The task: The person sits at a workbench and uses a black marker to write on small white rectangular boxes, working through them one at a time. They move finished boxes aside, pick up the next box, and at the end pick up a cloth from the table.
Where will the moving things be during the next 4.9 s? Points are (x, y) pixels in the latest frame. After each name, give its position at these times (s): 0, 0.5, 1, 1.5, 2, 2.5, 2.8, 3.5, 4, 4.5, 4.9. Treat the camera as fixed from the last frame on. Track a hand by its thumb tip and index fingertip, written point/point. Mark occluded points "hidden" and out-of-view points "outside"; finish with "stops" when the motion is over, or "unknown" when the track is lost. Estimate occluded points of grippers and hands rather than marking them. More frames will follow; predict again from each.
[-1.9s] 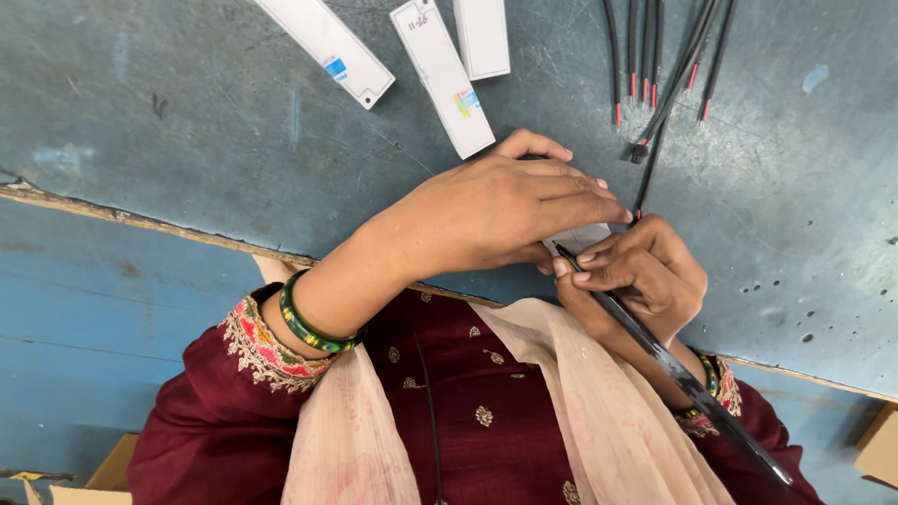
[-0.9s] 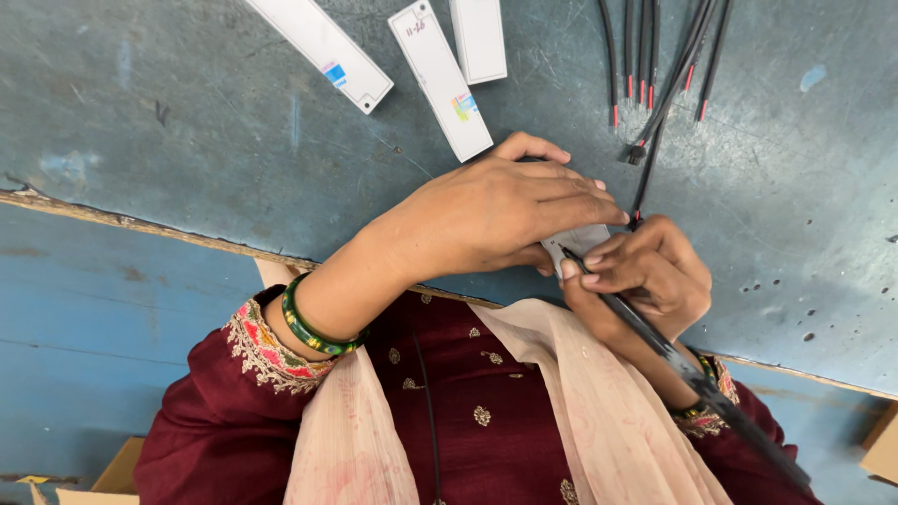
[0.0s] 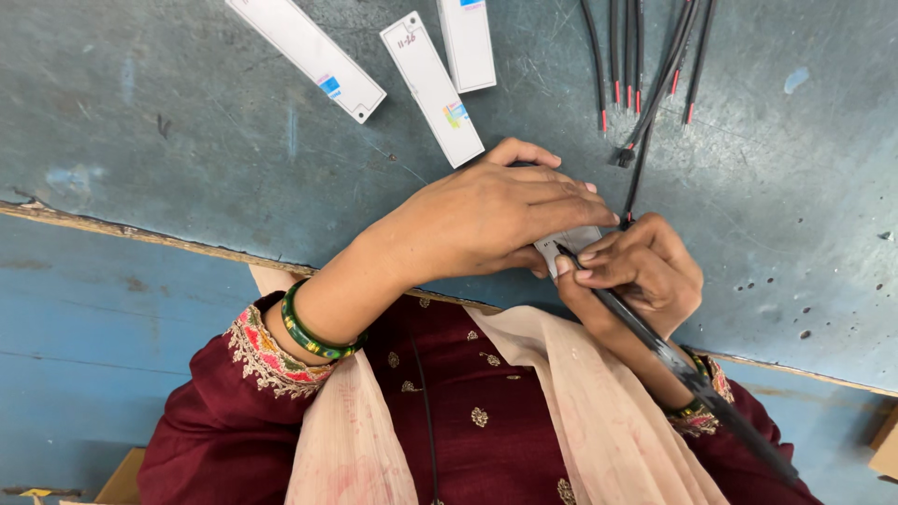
black marker: (675, 363) (670, 362) (675, 365) (668, 365) (671, 362) (674, 365) (700, 361) (679, 358) stops
small white rectangular box: (550, 255) (550, 255) (550, 255) (549, 254) (549, 254) (551, 256) (564, 272) (558, 273) stops
right hand: (560, 258)/(593, 276) (557, 258)/(587, 276) (558, 258)/(591, 278) (555, 261)/(590, 278) (559, 257)/(594, 276) (561, 256)/(596, 277) (577, 254)/(615, 278) (566, 253)/(602, 275) stops

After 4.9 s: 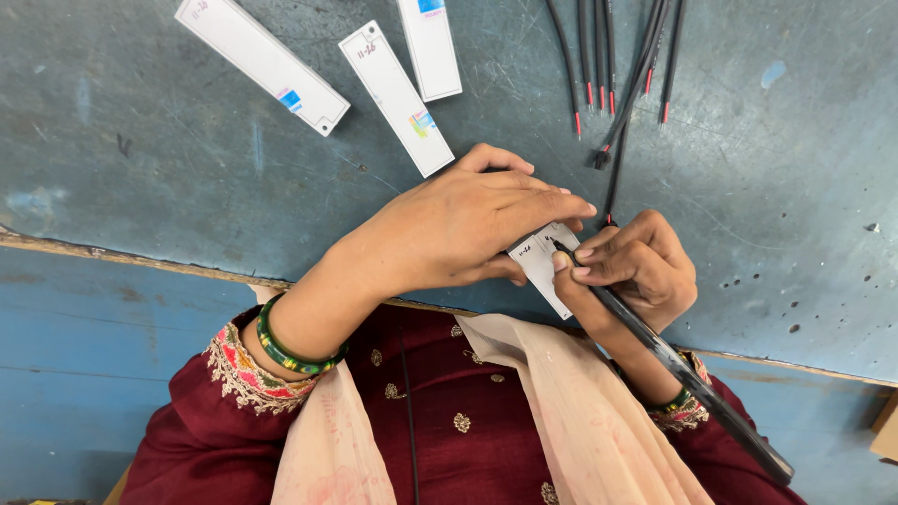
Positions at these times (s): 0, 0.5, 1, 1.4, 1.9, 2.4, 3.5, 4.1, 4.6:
black marker: (671, 359) (670, 359) (672, 356) (675, 359) (676, 358) (720, 318) (685, 251) (675, 234) (679, 223)
small white rectangular box: (542, 276) (541, 277) (542, 276) (542, 276) (543, 275) (545, 267) (499, 195) (485, 155) (484, 156)
small white rectangular box: (563, 238) (564, 237) (565, 237) (565, 235) (564, 235) (575, 253) (506, 161) (485, 115) (485, 116)
left hand: (525, 284)/(586, 209) (525, 283)/(586, 209) (525, 283)/(586, 209) (525, 282)/(586, 210) (525, 282)/(585, 207) (522, 273)/(585, 193) (484, 208)/(502, 104) (483, 169)/(476, 77) (483, 168)/(475, 83)
right hand: (556, 254)/(593, 276) (559, 250)/(594, 274) (560, 248)/(594, 272) (562, 249)/(595, 274) (563, 247)/(596, 271) (643, 224)/(672, 246) (621, 175)/(638, 178) (608, 170)/(623, 173) (625, 164)/(615, 152)

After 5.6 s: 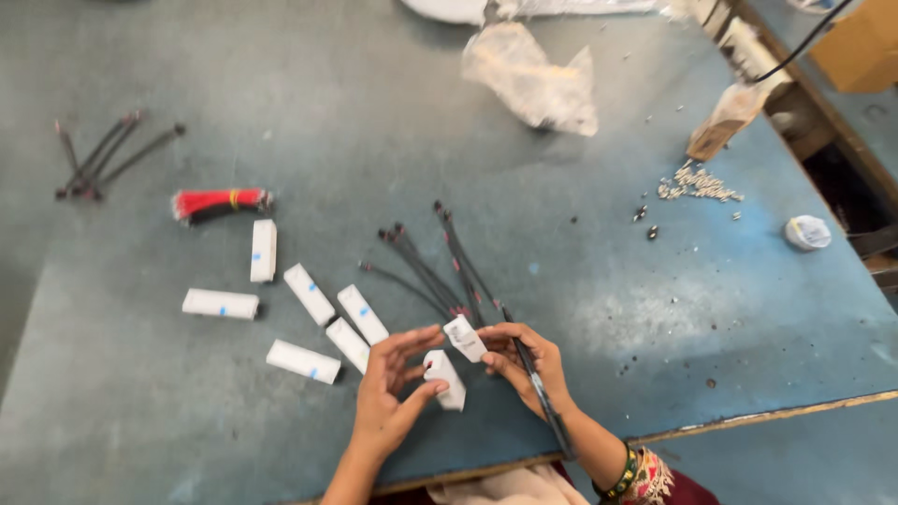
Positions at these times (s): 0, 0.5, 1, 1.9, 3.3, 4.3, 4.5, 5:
black marker: (537, 382) (587, 283) (573, 281) (556, 279) (549, 271) (527, 323) (537, 321) (539, 296)
small white rectangular box: (445, 380) (427, 363) (414, 350) stops
small white rectangular box: (464, 338) (501, 246) (486, 258) (485, 247) (510, 256) (454, 288) (461, 287) (461, 268)
left hand: (441, 383)/(416, 335) (420, 357)/(416, 335) (407, 364)/(401, 345) (421, 376)/(403, 349) (400, 352)/(396, 353) (446, 412)/(433, 419) (437, 410)/(427, 422) (410, 394)/(401, 402)
right hand: (489, 356)/(488, 331) (521, 269)/(515, 246) (520, 265)/(519, 247) (506, 259)/(500, 246) (513, 257)/(502, 238) (481, 316)/(488, 290) (488, 312)/(496, 287) (490, 275)/(499, 262)

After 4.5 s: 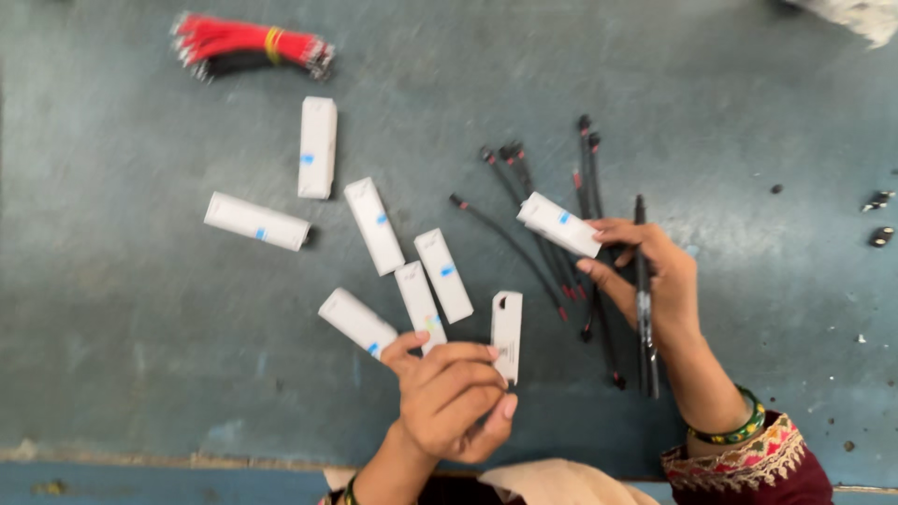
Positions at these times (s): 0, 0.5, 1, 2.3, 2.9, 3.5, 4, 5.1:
black marker: (644, 295) (657, 264) (637, 279) (577, 310) (599, 279) (598, 281) (603, 279) (725, 212)
small white rectangular box: (507, 337) (507, 337) (507, 337) (505, 310) (495, 361) stops
small white rectangular box: (560, 226) (574, 237) (553, 296) (557, 284) (558, 300) stops
left hand: (508, 390)/(493, 399) (481, 366)/(469, 373) (524, 376)/(518, 368) (483, 294)/(473, 255) (584, 371)/(565, 334) (584, 339)/(587, 358) (573, 313)/(588, 345) (660, 354)/(691, 377)
right hand: (581, 261)/(603, 235) (601, 217)/(620, 205) (570, 262)/(588, 236) (533, 262)/(546, 230) (558, 239)/(587, 234) (565, 244)/(584, 245) (587, 237)/(593, 235) (776, 180)/(702, 165)

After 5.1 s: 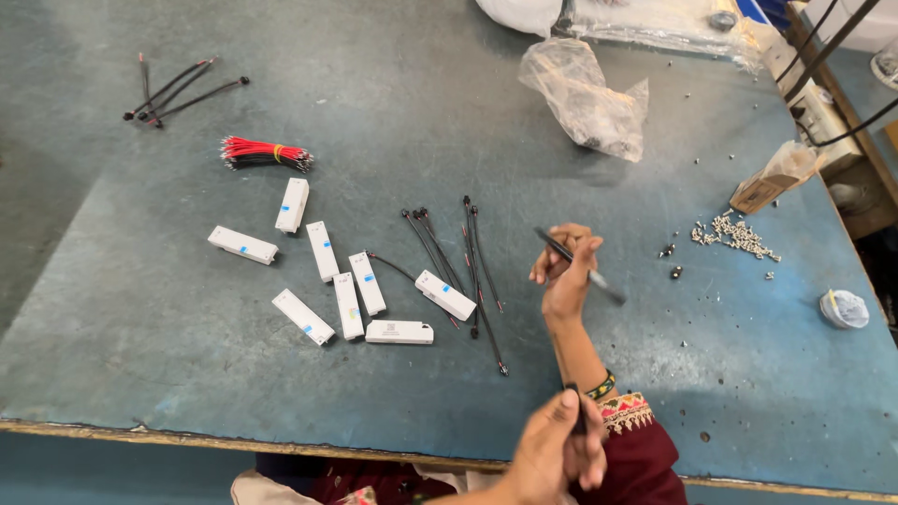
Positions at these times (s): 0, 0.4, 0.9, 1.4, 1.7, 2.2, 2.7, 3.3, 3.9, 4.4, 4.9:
black marker: (581, 267) (546, 270) (525, 290) (519, 298) (512, 309) (505, 321) (518, 333) (520, 336) (513, 330) (501, 339) (445, 298)
left hand: (565, 393)/(595, 414) (468, 313)/(470, 290) (467, 322)/(468, 298) (472, 331)/(467, 318) (470, 338)/(466, 325) (473, 349)/(467, 338) (482, 360)/(476, 348) (485, 367)/(481, 359) (489, 349)/(483, 342) (482, 356)/(475, 345) (466, 272)/(461, 269)
right hand: (599, 238)/(562, 239) (550, 240)/(533, 258) (513, 262)/(519, 287) (516, 270)/(508, 299) (500, 287)/(493, 314) (501, 303)/(486, 318) (566, 280)/(551, 320) (558, 290)/(549, 331) (545, 285)/(536, 324) (533, 293)/(523, 335) (460, 267)/(445, 315)

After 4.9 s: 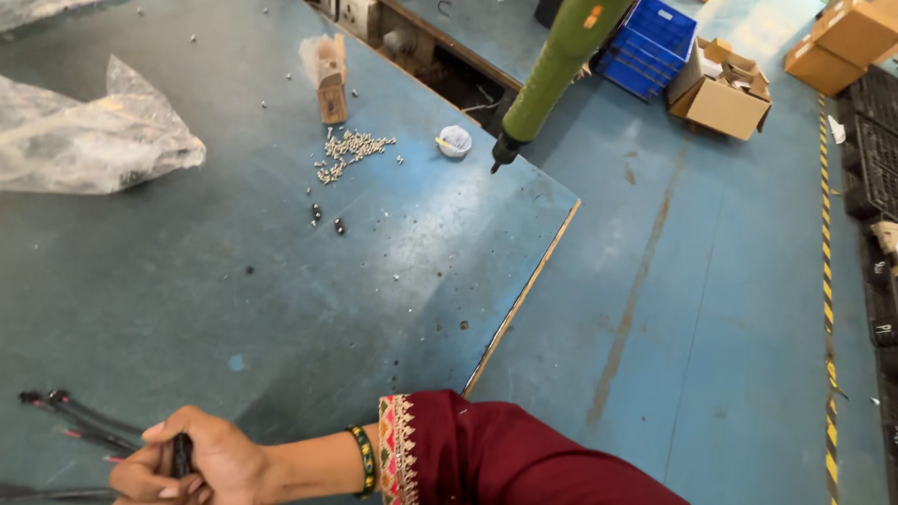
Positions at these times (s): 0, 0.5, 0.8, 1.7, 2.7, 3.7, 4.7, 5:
black marker: (181, 457) (245, 426) (244, 374) (241, 351) (193, 311) (223, 312) (141, 360) outside
left hand: (183, 395)/(179, 393) (245, 479)/(241, 464) (241, 441)/(228, 431) (234, 424)/(206, 432) outside outside outside outside
right hand: (146, 433)/(192, 484) (228, 350)/(219, 394) (216, 336)/(222, 392) (213, 308)/(227, 357) (166, 390)/(143, 386) (188, 413)/(165, 399) (137, 421)/(103, 397) (6, 452)/outside

